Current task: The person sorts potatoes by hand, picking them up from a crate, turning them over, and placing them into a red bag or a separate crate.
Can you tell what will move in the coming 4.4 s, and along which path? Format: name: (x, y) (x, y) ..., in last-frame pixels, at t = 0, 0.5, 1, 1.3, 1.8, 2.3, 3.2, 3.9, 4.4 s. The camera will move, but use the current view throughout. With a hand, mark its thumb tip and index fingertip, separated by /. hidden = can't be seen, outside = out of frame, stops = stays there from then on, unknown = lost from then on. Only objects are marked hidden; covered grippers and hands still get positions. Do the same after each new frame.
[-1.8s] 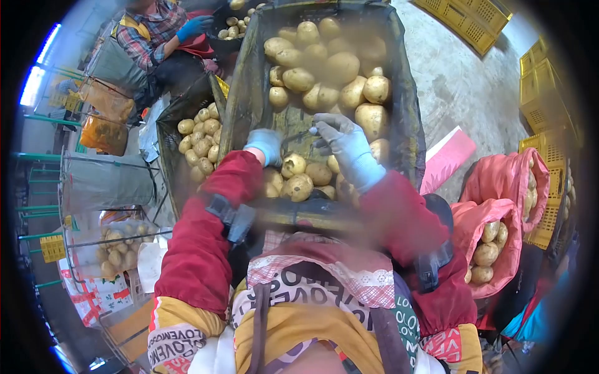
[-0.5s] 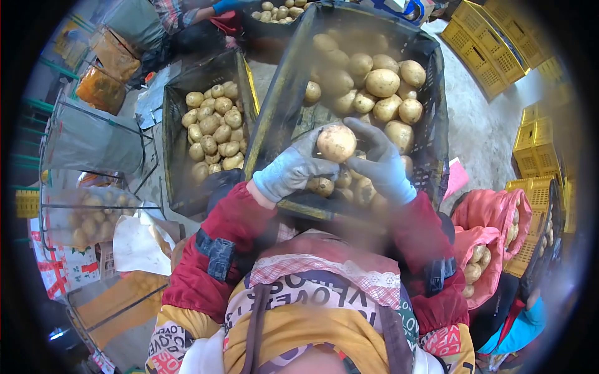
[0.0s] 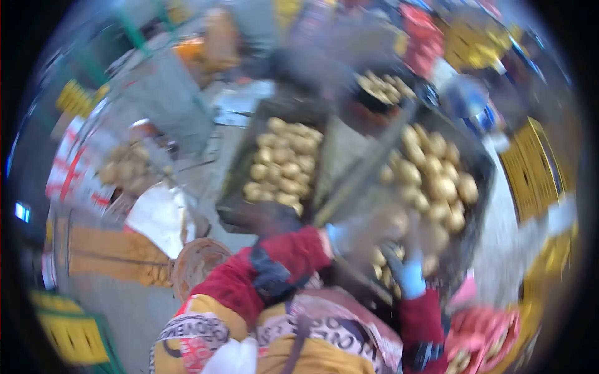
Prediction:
round pale potato: (395, 223) (218, 166) hidden hidden hidden hidden hidden hidden hidden
round yellow potato: (364, 231) (364, 231) (364, 231) (364, 231) (412, 220) (402, 224) (304, 135) hidden hidden
potato with a dark patch: hidden hidden hidden hidden hidden hidden hidden (397, 238) (394, 223)
left hand: (388, 228)/(399, 222) (222, 160)/(225, 157) (243, 78)/(252, 79) (378, 225)/(386, 216) (400, 235)/(419, 206) (389, 241)/(400, 203) (324, 156)/(333, 150) (396, 239)/(400, 236) (385, 212)/(398, 220)
right hand: (388, 244)/(407, 218) (413, 237)/(414, 230) (427, 233)/(432, 225) (427, 228)/(438, 218) (427, 225)/(417, 222) (408, 240)/(396, 225) (422, 227)/(422, 218) (421, 226)/(423, 218) (400, 235)/(403, 218)

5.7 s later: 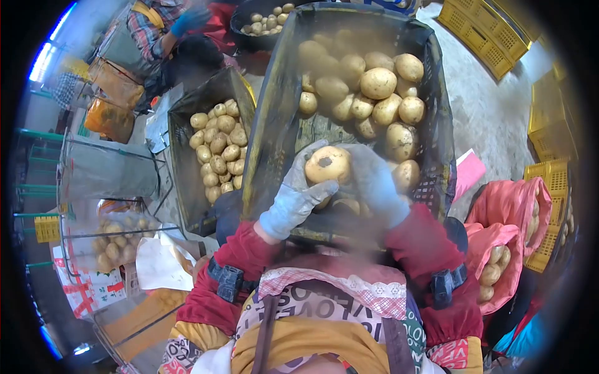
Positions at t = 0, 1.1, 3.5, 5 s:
large oblong potato: hidden hidden (337, 143) (326, 171)
left hand: (335, 183)/(322, 145) (320, 187)/(317, 144) (347, 149)/(334, 122) (314, 165)/(306, 139)
right hand: (343, 156)/(337, 149) (341, 166)/(336, 154) (364, 146)/(353, 136) (352, 156)/(329, 156)

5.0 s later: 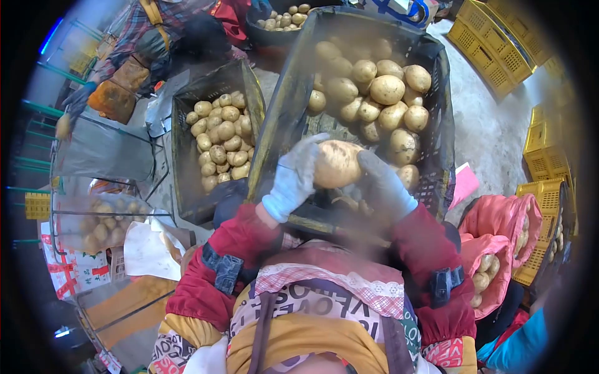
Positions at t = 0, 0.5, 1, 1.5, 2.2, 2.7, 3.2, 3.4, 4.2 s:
large oblong potato: (337, 164) (334, 153) (214, 126) hidden hidden hidden hidden hidden hidden
oval yellow potato: hidden hidden hidden hidden (337, 155) (328, 156) (254, 106) (244, 110) hidden
left hand: (328, 156)/(320, 132) (328, 167)/(329, 132) (326, 176)/(321, 168) (302, 196)/(306, 180) (319, 170)/(326, 140) (324, 183)/(330, 142) (253, 117)/(293, 115) (339, 158)/(339, 144) (360, 155)/(364, 112)
right hand: (364, 152)/(340, 151) (354, 175)/(358, 129) (361, 147)/(362, 133) (351, 153)/(352, 138) (360, 162)/(345, 148) (349, 166)/(348, 138) (364, 149)/(355, 137) (380, 141)/(371, 130) (379, 133)/(364, 137)

